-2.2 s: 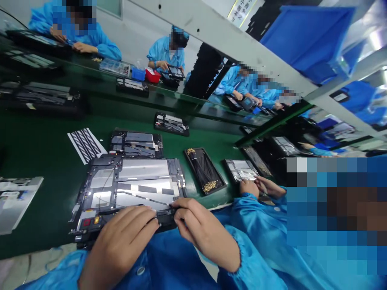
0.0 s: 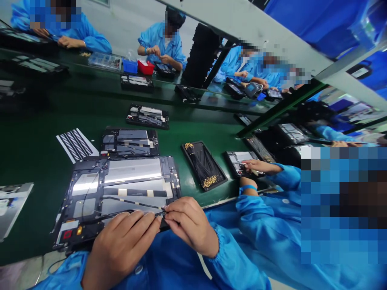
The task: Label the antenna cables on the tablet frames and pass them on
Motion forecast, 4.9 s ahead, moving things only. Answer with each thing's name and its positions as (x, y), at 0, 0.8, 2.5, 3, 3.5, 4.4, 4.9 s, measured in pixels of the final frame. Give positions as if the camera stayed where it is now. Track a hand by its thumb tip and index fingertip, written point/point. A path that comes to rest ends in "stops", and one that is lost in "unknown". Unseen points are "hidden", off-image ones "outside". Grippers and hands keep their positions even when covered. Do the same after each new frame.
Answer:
black tablet frame with silver panel: (119, 193) (128, 196) (136, 141) stops
black tablet frame with silver panel: (148, 117) (148, 117) (130, 178) (122, 185) stops
left hand: (149, 235)/(160, 225) (68, 201)/(62, 173) (53, 212)/(47, 184) (77, 168)/(83, 159) (80, 169)/(83, 156) (51, 168)/(58, 158) (73, 236)/(87, 228)
right hand: (169, 220)/(164, 219) (176, 195)/(177, 174) (168, 162)/(168, 157) (87, 154)/(87, 157) (87, 165)/(87, 164) (102, 213)/(96, 219) (108, 223)/(101, 224)

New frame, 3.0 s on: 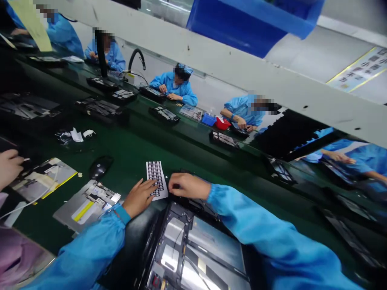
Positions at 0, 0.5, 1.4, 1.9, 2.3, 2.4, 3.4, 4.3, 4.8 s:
left hand: (155, 193)/(160, 186) (154, 193)/(160, 182) (155, 196)/(160, 188) outside outside outside outside (157, 189)/(159, 183) (161, 186)/(161, 181)
right hand: (173, 191)/(172, 194) (160, 192)/(159, 190) outside outside outside outside outside (165, 185)/(164, 186) (196, 174)/(193, 179)

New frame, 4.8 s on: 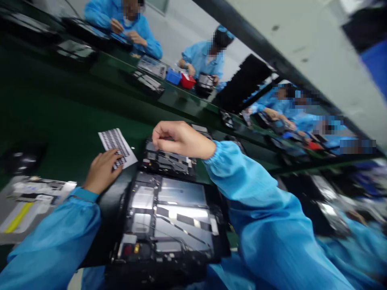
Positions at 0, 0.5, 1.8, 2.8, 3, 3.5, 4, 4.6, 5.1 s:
black tablet frame with silver panel: (172, 219) (172, 219) (172, 219) (172, 219) (172, 219) (172, 219) (172, 219) (172, 219) (185, 223)
left hand: (125, 164)/(125, 158) (169, 267)/(181, 254) (205, 265)/(214, 263) (203, 264)/(213, 261) (205, 265)/(214, 262) (219, 265)/(216, 262) (216, 260)/(214, 259) (205, 278)/(213, 264) (131, 219)/(122, 178)
right hand: (156, 142)/(154, 148) (236, 272)/(230, 275) (229, 264)/(227, 268) (229, 264)/(226, 267) (227, 265)/(225, 267) (226, 264)/(223, 264) (228, 263)/(224, 265) (231, 279)/(220, 264) (245, 246)/(244, 212)

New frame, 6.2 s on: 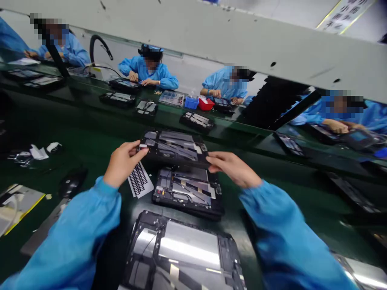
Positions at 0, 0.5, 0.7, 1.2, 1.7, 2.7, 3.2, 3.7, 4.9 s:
black tablet frame with silver panel: (175, 147) (179, 260) stops
left hand: (146, 152)/(141, 144) (112, 245)/(121, 223) (133, 195)/(139, 186) (136, 193)/(140, 181) (136, 188)/(138, 178) outside outside outside (138, 188)/(139, 181)

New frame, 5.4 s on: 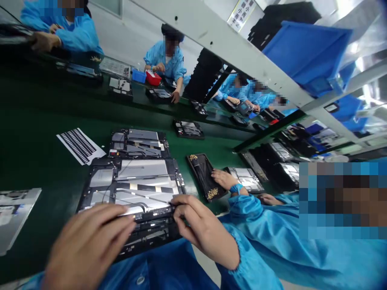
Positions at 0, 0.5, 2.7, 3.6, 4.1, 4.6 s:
black tablet frame with silver panel: (133, 188) (133, 188) (145, 143) (138, 157) stops
black tablet frame with silver panel: (189, 129) (189, 129) (189, 129) (159, 123) (158, 132) (142, 200)
left hand: (115, 231)/(127, 216) (155, 223)/(165, 217) (113, 160)/(103, 131) unknown
right hand: (178, 217)/(174, 220) (171, 212)/(168, 213) (184, 163)/(186, 145) (174, 120)/(175, 122) (192, 136)/(186, 133) (179, 177)/(177, 158)

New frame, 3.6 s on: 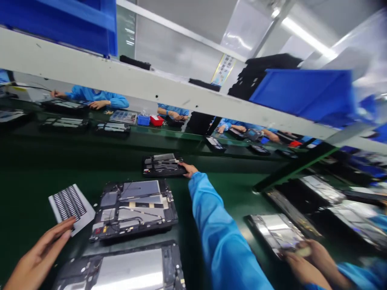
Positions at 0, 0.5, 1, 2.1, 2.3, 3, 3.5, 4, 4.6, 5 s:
black tablet frame with silver panel: (163, 165) (151, 198) outside stops
right hand: (179, 161)/(180, 162) (193, 205)/(188, 193) (180, 278)/(176, 241) (66, 220)/(68, 219) (75, 236)/(69, 243) outside outside outside outside outside

